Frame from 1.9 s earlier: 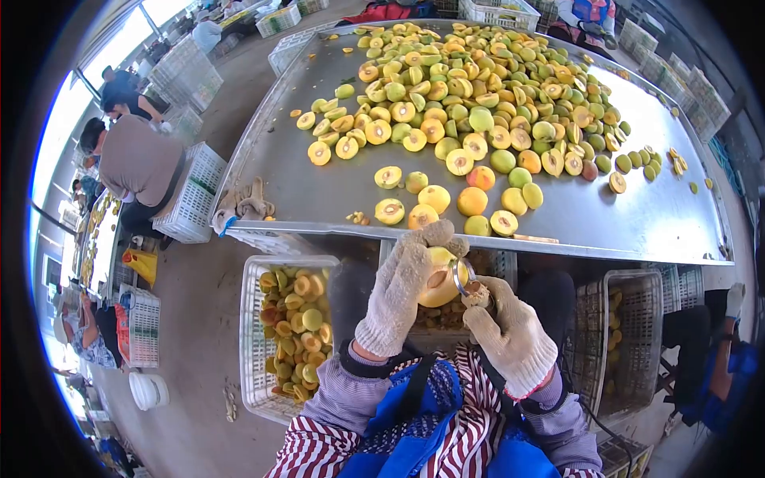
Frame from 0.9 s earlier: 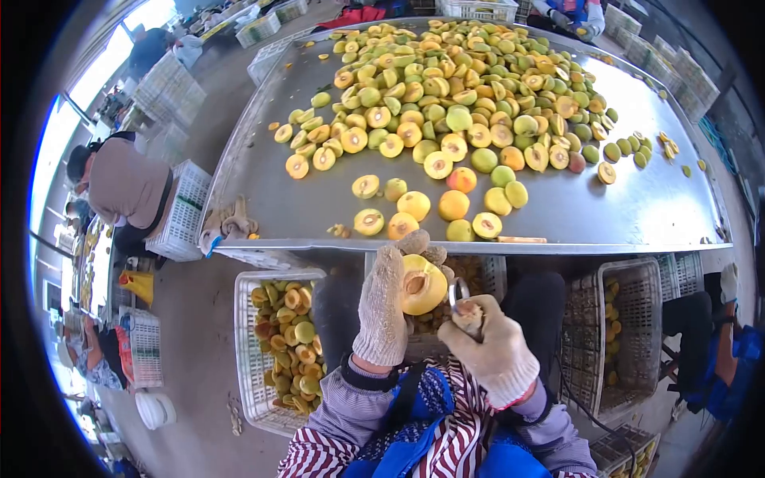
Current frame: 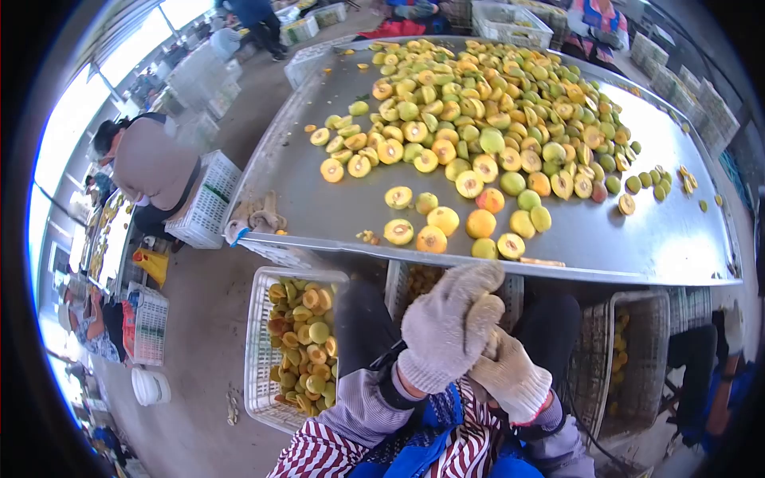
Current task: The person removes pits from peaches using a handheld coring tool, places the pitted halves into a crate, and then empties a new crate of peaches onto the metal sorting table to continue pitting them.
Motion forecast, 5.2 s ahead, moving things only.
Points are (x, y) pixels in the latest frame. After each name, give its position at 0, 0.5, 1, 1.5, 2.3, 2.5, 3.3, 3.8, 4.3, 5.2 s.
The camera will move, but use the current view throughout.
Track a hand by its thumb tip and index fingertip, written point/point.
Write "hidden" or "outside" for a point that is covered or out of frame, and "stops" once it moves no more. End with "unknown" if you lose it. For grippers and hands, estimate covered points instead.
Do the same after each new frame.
metal loop coring tool: (491, 343) (495, 363) (498, 350) (491, 345) (456, 332) (456, 328) (449, 313) (448, 305) (444, 307) (468, 292)
large yellow-green peach half: hidden hidden hidden (504, 321) (348, 283) (325, 286) hidden hidden (343, 217) (343, 217)
green blushed peach half: (398, 197) (398, 197) (398, 197) (398, 197) (398, 197) (398, 197) (398, 197) (398, 197) (406, 214) (432, 272)
left hand: (493, 296)/(490, 276) (520, 326)/(522, 307) (522, 312)/(527, 296) (507, 303)/(527, 296) (314, 257)/(348, 247) (305, 264)/(322, 257) (357, 211)/(344, 194) (372, 216)/(360, 199) (399, 197)/(398, 186) (413, 254)/(444, 247)
right hand: (459, 355)/(466, 347) (487, 383)/(478, 392) (492, 369)/(481, 379) (495, 361)/(487, 361) (447, 359)/(452, 366) (445, 357)/(448, 362) (436, 336)/(441, 343) (435, 330)/(446, 335) (435, 333)/(446, 335) (444, 316)/(452, 310)

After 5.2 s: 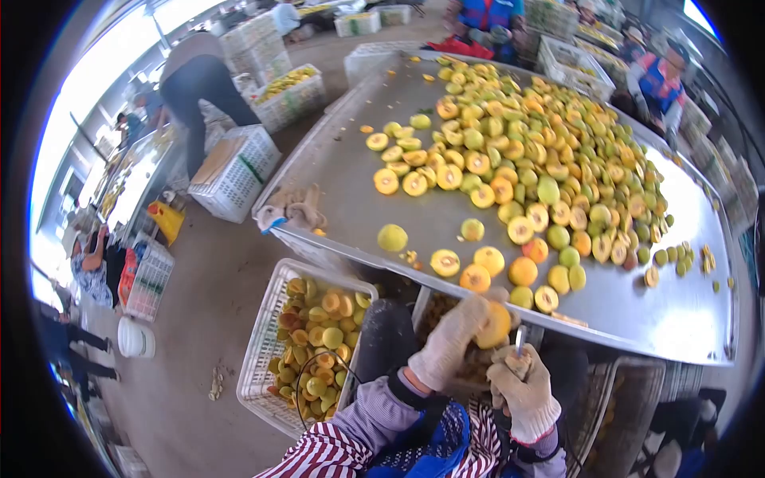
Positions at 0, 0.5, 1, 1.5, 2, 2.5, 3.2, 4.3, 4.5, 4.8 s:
metal loop coring tool: (519, 348) (498, 363) (508, 381) (523, 406) (527, 374) (512, 355) (517, 359) (532, 384) (544, 398) (540, 400)
green blushed peach half: (491, 324) (498, 345) (531, 350) (502, 310) (480, 281) (428, 237) stops
green peach half: (445, 262) (445, 262) (445, 262) (445, 262) (451, 260) (458, 258) (529, 333) (551, 367) (560, 387) (554, 366)
left hand: (482, 305)/(504, 300) (482, 319)/(506, 310) (522, 333)/(535, 323) (561, 380)/(569, 369) (480, 251)/(483, 250) (465, 273)/(456, 246) (528, 326)/(533, 316) (567, 346)/(566, 344) (581, 370)/(575, 369) (570, 326)/(579, 353)
right hand: (494, 366)/(498, 361) (481, 379)/(500, 372) (484, 395)/(489, 389) (508, 425)/(503, 428) (511, 403)/(509, 406) (496, 372)/(500, 373) (508, 362)/(527, 340) (511, 401)/(510, 406) (527, 420)/(520, 424) (525, 424)/(511, 423)

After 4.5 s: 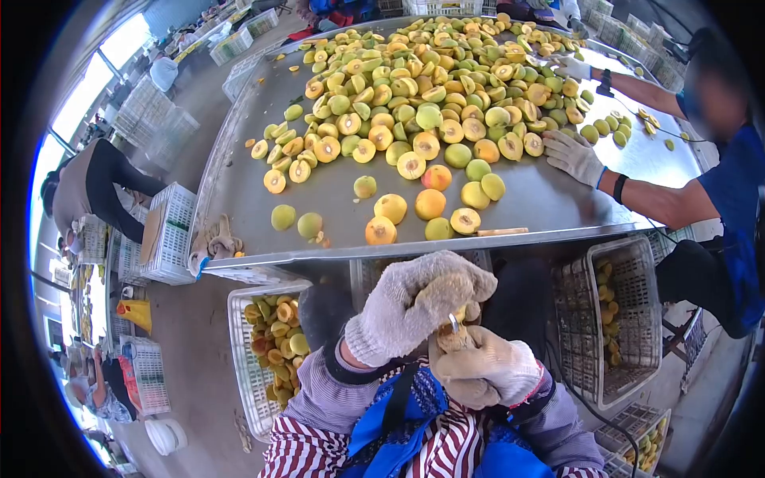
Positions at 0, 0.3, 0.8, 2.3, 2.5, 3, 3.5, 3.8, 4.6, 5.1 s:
metal loop coring tool: (454, 331) (452, 334) (451, 300) (435, 312) (441, 323) (440, 296) (445, 272) (460, 263) (457, 296) (459, 303)
green peach half: (459, 313) (444, 291) hidden (286, 235) stops
orange-red peach half: (380, 231) (380, 231) (380, 231) (431, 270) (444, 291) (429, 248) (308, 233) stops
large yellow peach half: (390, 208) (390, 208) (390, 208) (390, 208) (390, 208) (390, 208) (401, 205) (411, 214) (439, 256) (448, 287)
left hand: (462, 286)/(474, 285) (427, 238)/(475, 265) (342, 224)/(332, 207) (415, 247)/(438, 238) (440, 268)/(459, 268) (428, 226)/(439, 221) (397, 219)/(392, 195) (411, 198)/(414, 193) (436, 241)/(445, 228) (468, 255)/(466, 251)
right hand: (439, 363)/(440, 369) (441, 368)/(429, 370) (438, 326)/(449, 337) (410, 329)/(418, 325) (423, 352)/(423, 359) (436, 331)/(431, 340) (435, 296)/(438, 298) (442, 287)/(448, 287) (435, 314)/(447, 303) (442, 332)/(450, 340)

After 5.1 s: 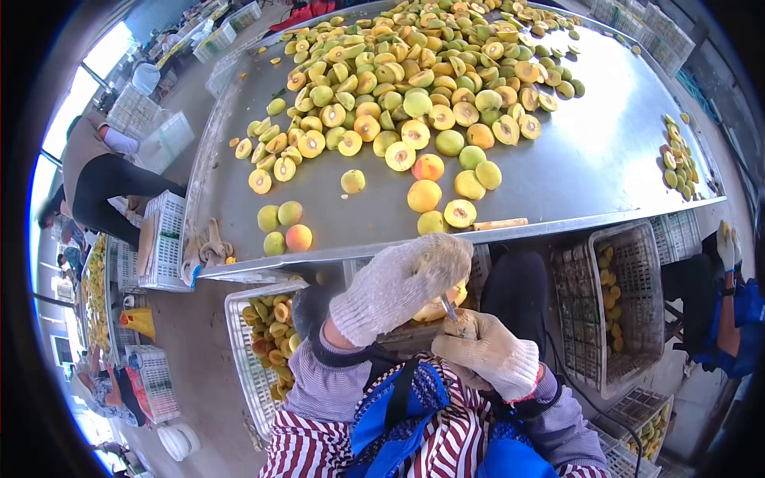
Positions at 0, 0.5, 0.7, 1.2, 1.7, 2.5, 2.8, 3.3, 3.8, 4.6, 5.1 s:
metal loop coring tool: (453, 317) (464, 334) (461, 332) (463, 331) (466, 301) (438, 289) (448, 282) (425, 305) (448, 335) (459, 335) (465, 353)
large yellow peach half: (440, 304) (442, 298) (446, 293) (471, 302) (420, 257) (316, 237) stops
small yellow-green peach half: (353, 182) (353, 182) (353, 182) (353, 182) (353, 182) (388, 202) (397, 252) (415, 291) (443, 304) hidden hidden
left hand: (459, 271)/(459, 260) (463, 283)/(456, 253) (468, 287)/(469, 258) (456, 298)/(477, 262) (414, 232)/(418, 217) (382, 193)/(392, 185) (375, 221)/(410, 221) (379, 254)/(429, 250) (441, 261)/(460, 278) (453, 290)/(457, 279) (477, 321)/(470, 290)
right hand: (435, 349)/(444, 355) (436, 353)/(448, 366) (440, 355)/(458, 374) (468, 361)/(466, 377) (459, 345)/(461, 356) (430, 313)/(443, 312) (427, 307)/(443, 294) (415, 331)/(430, 316) (418, 359)/(424, 351) (429, 370)/(438, 372) (434, 373)/(441, 379)

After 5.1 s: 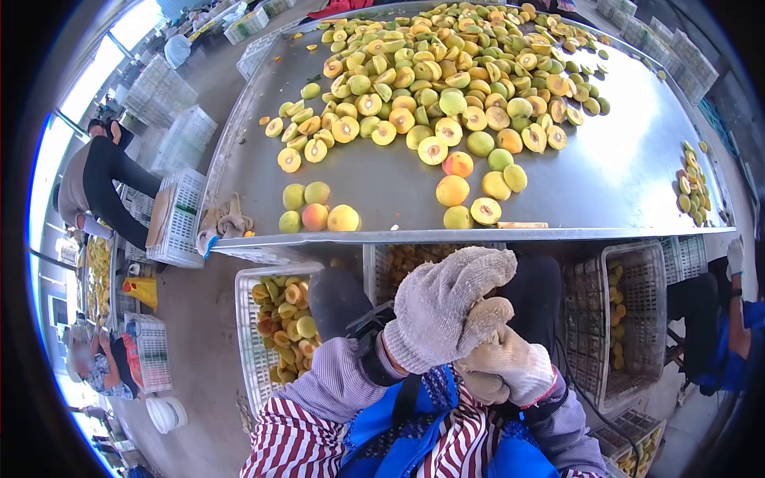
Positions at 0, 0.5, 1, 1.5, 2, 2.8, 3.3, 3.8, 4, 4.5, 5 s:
metal loop coring tool: (491, 336) (486, 329) (469, 358) (461, 246) (437, 218) (428, 222) (429, 222) (445, 222) stops
large yellow-green peach half: (294, 197) (294, 197) (294, 197) (294, 197) (294, 197) hidden hidden (335, 205) (349, 198) hidden hidden
large yellow peach half: (343, 219) (343, 219) (343, 219) (343, 219) (335, 206) hidden hidden hidden hidden hidden hidden
left hand: (514, 296)/(507, 268) (503, 283)/(503, 279) (463, 232)/(507, 263) (305, 258)/(301, 252) (319, 189)/(340, 192) (323, 198)/(300, 178) (313, 189)/(300, 181) (328, 202)/(326, 187) (342, 200)/(338, 185) unknown
right hand: (460, 352)/(464, 361) (463, 351)/(466, 362) (460, 348)/(445, 355) (450, 269)/(460, 276) (426, 236)/(437, 246) (417, 237)/(431, 246) (418, 235)/(434, 250) (435, 244)/(446, 250) (433, 241)/(446, 246) unknown

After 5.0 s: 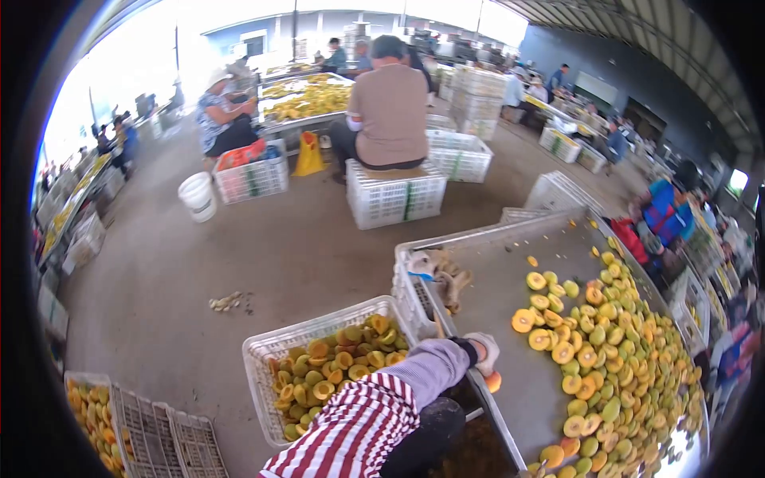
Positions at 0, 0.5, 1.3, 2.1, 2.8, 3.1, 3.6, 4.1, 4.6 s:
metal loop coring tool: (540, 470) (541, 470) (542, 470) outside outside outside outside stops
orange-red peach half: (491, 381) (491, 381) (474, 361) (319, 411) (319, 411) (319, 411) hidden hidden hidden
orange peach half: (551, 455) (551, 455) (551, 455) (551, 455) (551, 455) (551, 455) (551, 455) (557, 422) (552, 414)
olive-green peach half: (535, 470) (535, 470) (535, 470) (535, 470) (535, 470) (535, 470) (535, 470) (538, 452) hidden
yellow peach half with pit: outside outside outside outside outside outside (550, 466) (551, 447) (549, 443)
left hand: (483, 371)/(486, 363) (516, 331)/(521, 338) (490, 382)/(488, 367) (329, 396)/(324, 378) (346, 438)/(347, 435) (454, 447)/(461, 438) outside outside outside/(589, 475)
right hand: (525, 471)/outside (525, 471)/outside (526, 473)/outside outside outside outside outside outside outside

